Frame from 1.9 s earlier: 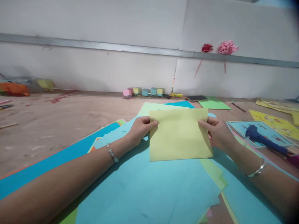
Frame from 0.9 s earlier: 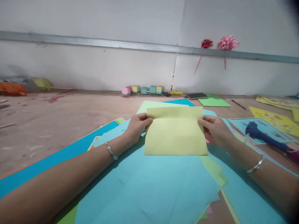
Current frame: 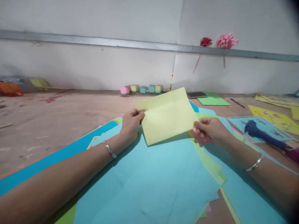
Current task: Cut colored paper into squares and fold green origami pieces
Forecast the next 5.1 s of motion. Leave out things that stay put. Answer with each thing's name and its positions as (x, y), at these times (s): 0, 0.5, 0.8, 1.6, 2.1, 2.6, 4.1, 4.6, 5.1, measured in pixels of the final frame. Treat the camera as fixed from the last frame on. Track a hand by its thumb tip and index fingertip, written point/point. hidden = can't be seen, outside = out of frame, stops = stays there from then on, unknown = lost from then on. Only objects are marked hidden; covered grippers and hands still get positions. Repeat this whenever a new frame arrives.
pale yellow paper sheet: (167, 116) (166, 122) (159, 135) (154, 131) (158, 134) (159, 138) (169, 142) (168, 143) (170, 138)
left hand: (147, 114)/(146, 112) (145, 114)/(142, 107) (137, 127)/(136, 110) (179, 151)/(183, 149) (163, 161)/(171, 159) (153, 168)/(140, 171) (157, 165)/(158, 172) (175, 178)/(162, 172) (157, 167)/(155, 168)
right hand: (191, 122)/(198, 130) (189, 126)/(197, 133) (187, 139)/(197, 143) (187, 143)/(195, 140) (190, 143)/(197, 142) (190, 143)/(198, 143) (196, 129)/(187, 130) unknown

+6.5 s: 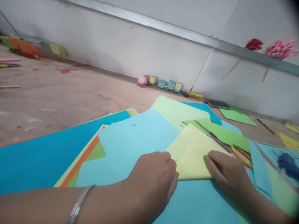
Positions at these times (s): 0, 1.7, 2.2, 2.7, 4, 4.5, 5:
pale yellow paper sheet: (192, 154) (197, 149) (199, 152) (206, 157) hidden (204, 162) (211, 172)
right hand: (206, 157)/(217, 170) (204, 157)/(212, 167) (204, 157)/(211, 167) (194, 195)/(186, 185) unknown

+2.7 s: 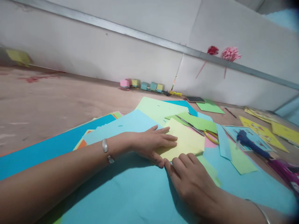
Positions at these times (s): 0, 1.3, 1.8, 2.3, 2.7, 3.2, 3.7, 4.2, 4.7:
pale yellow paper sheet: (182, 141) hidden (182, 145) (186, 151) (185, 151) (185, 152) (193, 173) (188, 152) (184, 143)

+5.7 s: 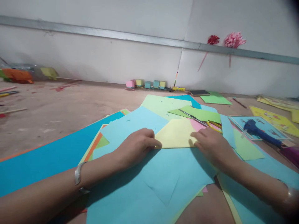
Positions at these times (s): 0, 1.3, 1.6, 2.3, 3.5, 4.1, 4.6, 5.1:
pale yellow paper sheet: (177, 135) (171, 132) (171, 129) (168, 123) (167, 125) (167, 125) (167, 125) (167, 121)
thin metal craft knife: (194, 118) (194, 118) (194, 118) (201, 111) (189, 122) (200, 115) (200, 120) (200, 125)
left hand: (153, 142)/(157, 148) (136, 154)/(145, 154) (161, 130)/(156, 125) (162, 129)/(167, 123) (165, 133)/(163, 122) (164, 130)/(157, 112) (160, 127)/(156, 110) (153, 121)/(156, 113)
right hand: (196, 139)/(193, 139) (203, 147)/(190, 141) (201, 118)/(200, 122) (211, 119)/(208, 122) (198, 130)/(199, 134) (208, 117)/(205, 119) (210, 119)/(205, 121) (207, 124)/(203, 125)

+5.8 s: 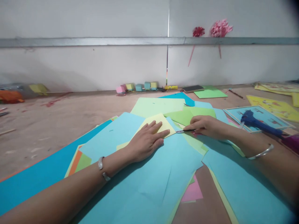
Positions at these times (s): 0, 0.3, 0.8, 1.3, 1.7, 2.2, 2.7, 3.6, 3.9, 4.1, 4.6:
pale yellow paper sheet: (156, 124) (157, 124) (156, 126) (156, 127) (158, 127) (158, 128) (157, 130) (157, 130) (158, 128) (159, 128) (153, 130)
thin metal craft knife: (183, 131) (183, 134) (183, 135) (182, 139) (179, 142) (169, 146) (166, 145) (137, 157) (126, 160) (126, 159) (172, 122)
left hand: (164, 139)/(169, 131) (168, 147)/(173, 134) (169, 149)/(173, 135) (169, 151)/(174, 135) (169, 151)/(174, 135) (169, 151)/(174, 136) (154, 138)/(162, 130) (153, 139)/(161, 129) (152, 143)/(162, 129) (151, 143)/(162, 129) (148, 124)/(153, 116)
right hand: (194, 129)/(184, 132) (194, 131)/(185, 134) (197, 134)/(187, 138) (196, 138)/(184, 141) (196, 141)/(182, 143) (181, 146)/(170, 147) (182, 144)/(168, 147) (149, 158)/(139, 158) (131, 159)/(130, 161) (130, 157)/(132, 159) (180, 131)/(170, 125)

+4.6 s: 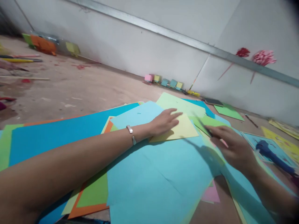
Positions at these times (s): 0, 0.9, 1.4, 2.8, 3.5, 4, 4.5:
pale yellow paper sheet: (180, 128) (177, 115) (184, 112) (202, 133) (200, 132) (204, 132) (205, 138)
left hand: (178, 120)/(182, 114) (167, 107)/(168, 107) (180, 107)/(174, 110) (195, 126)/(190, 127) (189, 126)/(188, 123) (186, 125)/(186, 121) (189, 124)/(186, 123)
right hand: (211, 137)/(201, 128) (193, 122)/(187, 124) (196, 113)/(185, 118) (213, 126)/(209, 129) (210, 129)/(205, 129) (210, 131)/(207, 127) (216, 131)/(212, 130)

